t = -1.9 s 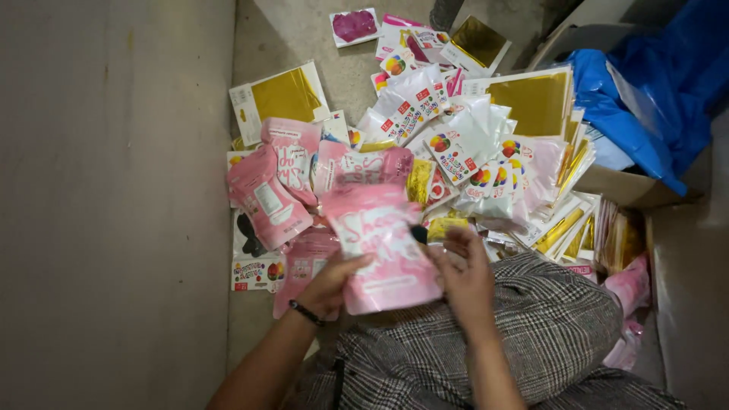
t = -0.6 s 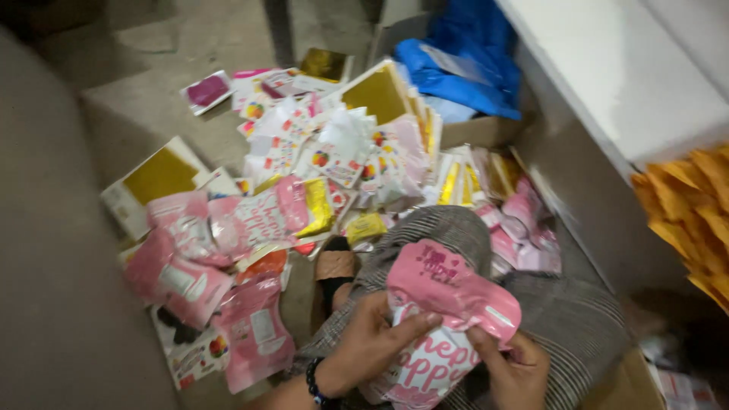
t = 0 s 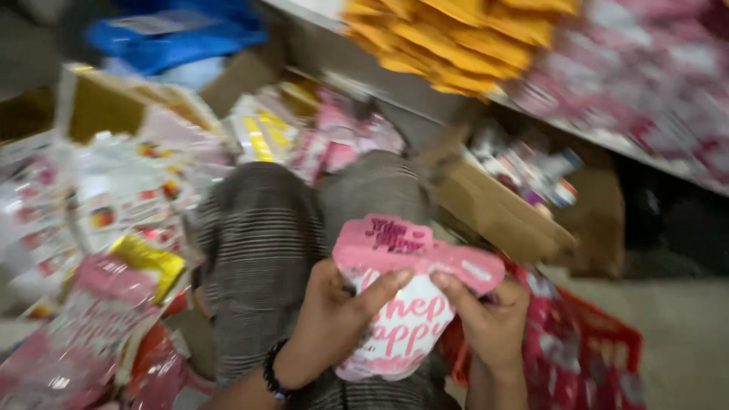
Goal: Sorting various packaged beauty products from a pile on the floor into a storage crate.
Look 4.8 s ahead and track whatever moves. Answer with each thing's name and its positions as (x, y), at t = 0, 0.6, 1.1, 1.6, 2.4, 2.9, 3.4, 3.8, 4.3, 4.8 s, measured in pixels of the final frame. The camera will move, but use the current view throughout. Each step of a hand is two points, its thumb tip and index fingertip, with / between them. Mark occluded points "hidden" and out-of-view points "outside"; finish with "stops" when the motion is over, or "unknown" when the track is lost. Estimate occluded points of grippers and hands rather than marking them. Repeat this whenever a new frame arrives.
light pink Shepu Appu pouch: (404, 298) (600, 318) (694, 341) (590, 320) (588, 317) hidden hidden hidden hidden hidden
light pink Shepu Appu pouch: (85, 319) (85, 319) (85, 319) (85, 319) (85, 319) (85, 319) (85, 319) (85, 319) (85, 319) (109, 322)
left hand: (403, 281)/(404, 289) (603, 310)/(592, 284) (689, 314)/(697, 302) (570, 306)/(583, 283) (568, 310)/(573, 289) (563, 314)/(557, 299) (463, 302)/(472, 262) (193, 361)/(176, 330) (43, 380)/(31, 371) (13, 380)/(8, 378)
right hand: (439, 281)/(443, 265) (649, 345)/(646, 326) outside (617, 340)/(621, 326) (607, 335)/(613, 320) (576, 325)/(577, 315) unknown

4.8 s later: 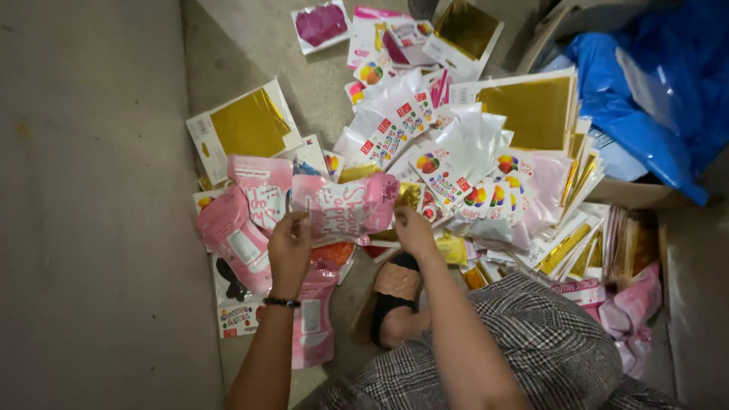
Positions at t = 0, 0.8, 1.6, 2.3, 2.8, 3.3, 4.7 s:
light pink Shepu Appu pouch: (344, 208) (355, 209) (376, 225) (376, 328) outside hidden outside
left hand: (306, 222)/(305, 215) (353, 198)/(350, 188) (339, 210)/(335, 206) (375, 293)/(380, 275) (413, 328)/(415, 315) outside outside
right hand: (393, 223)/(396, 213) (385, 220)/(399, 200) (391, 242)/(387, 228) (425, 290)/(421, 274) (457, 407)/(505, 386) outside outside

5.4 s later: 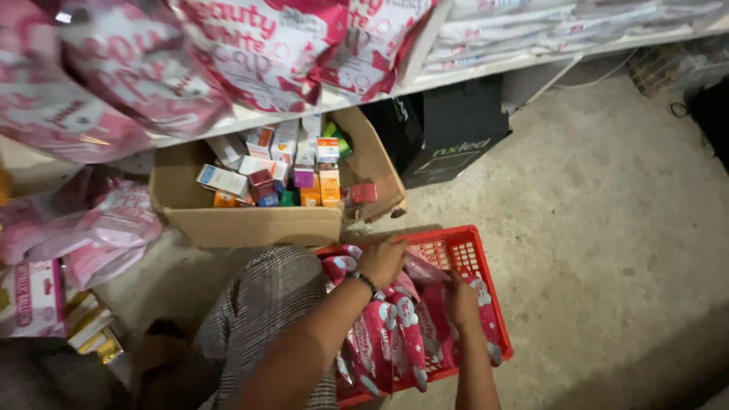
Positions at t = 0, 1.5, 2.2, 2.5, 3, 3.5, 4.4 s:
light pink Shepu Appu pouch: (424, 271) outside stops
red plastic crate: (408, 313) (402, 304) (397, 301) (385, 309) (363, 309) (323, 352) hidden
left hand: (399, 259)/(404, 250) (144, 393)/(134, 380) outside outside outside outside outside
right hand: (448, 289)/(449, 270) (345, 357)/(340, 334) (329, 350)/(332, 334) (300, 347)/(308, 336) (291, 335)/(298, 328) (283, 327)/(294, 316) outside

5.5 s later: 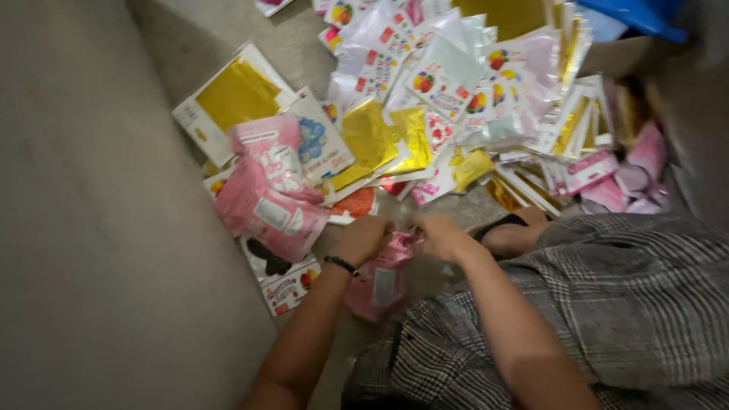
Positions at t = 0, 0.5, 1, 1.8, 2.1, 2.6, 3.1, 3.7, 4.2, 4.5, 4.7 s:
light pink Shepu Appu pouch: (380, 277) (454, 204) (492, 234) outside outside (637, 404) outside outside outside outside outside
left hand: (387, 235)/(386, 233) (443, 254)/(436, 202) (475, 273)/(472, 230) outside outside outside/(591, 382) outside/(585, 390) outside outside outside outside
right hand: (415, 245)/(409, 220) (451, 214)/(455, 224) (590, 307)/(613, 262) outside outside outside outside outside outside outside outside

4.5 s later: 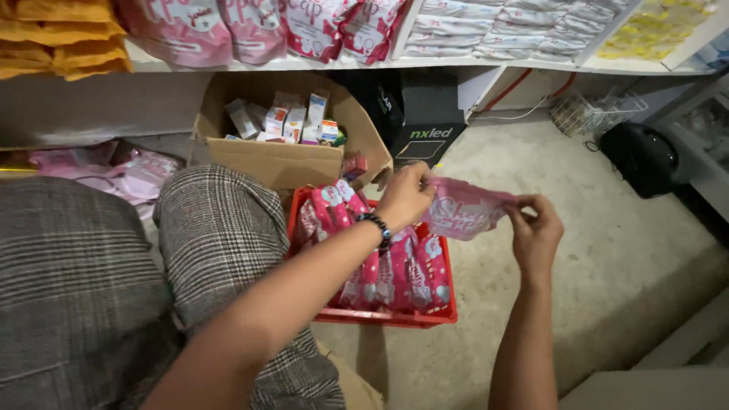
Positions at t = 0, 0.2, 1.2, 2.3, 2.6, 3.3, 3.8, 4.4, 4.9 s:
light pink Shepu Appu pouch: (465, 210) (469, 217) (427, 240) hidden hidden hidden hidden hidden hidden
left hand: (433, 187)/(430, 184) (441, 192)/(438, 189) (418, 234)/(415, 207) outside outside outside outside outside outside
right hand: (509, 205)/(514, 202) (504, 222)/(506, 223) (449, 251)/(450, 249) (96, 400)/(89, 396) outside outside outside outside outside

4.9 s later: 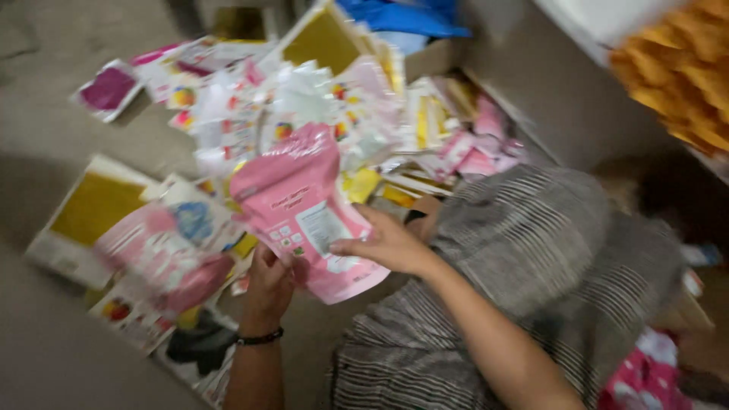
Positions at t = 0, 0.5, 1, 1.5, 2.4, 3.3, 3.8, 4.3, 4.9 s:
light pink Shepu Appu pouch: (310, 216) (578, 285) (583, 319) outside outside outside outside hidden hidden
left hand: (292, 254)/(295, 239) (590, 381)/(593, 339) outside/(634, 388) outside outside outside outside outside (341, 250)/(354, 234)
right hand: (340, 251)/(348, 210) (615, 345)/(617, 305) (661, 376)/(647, 357) outside outside outside outside unknown

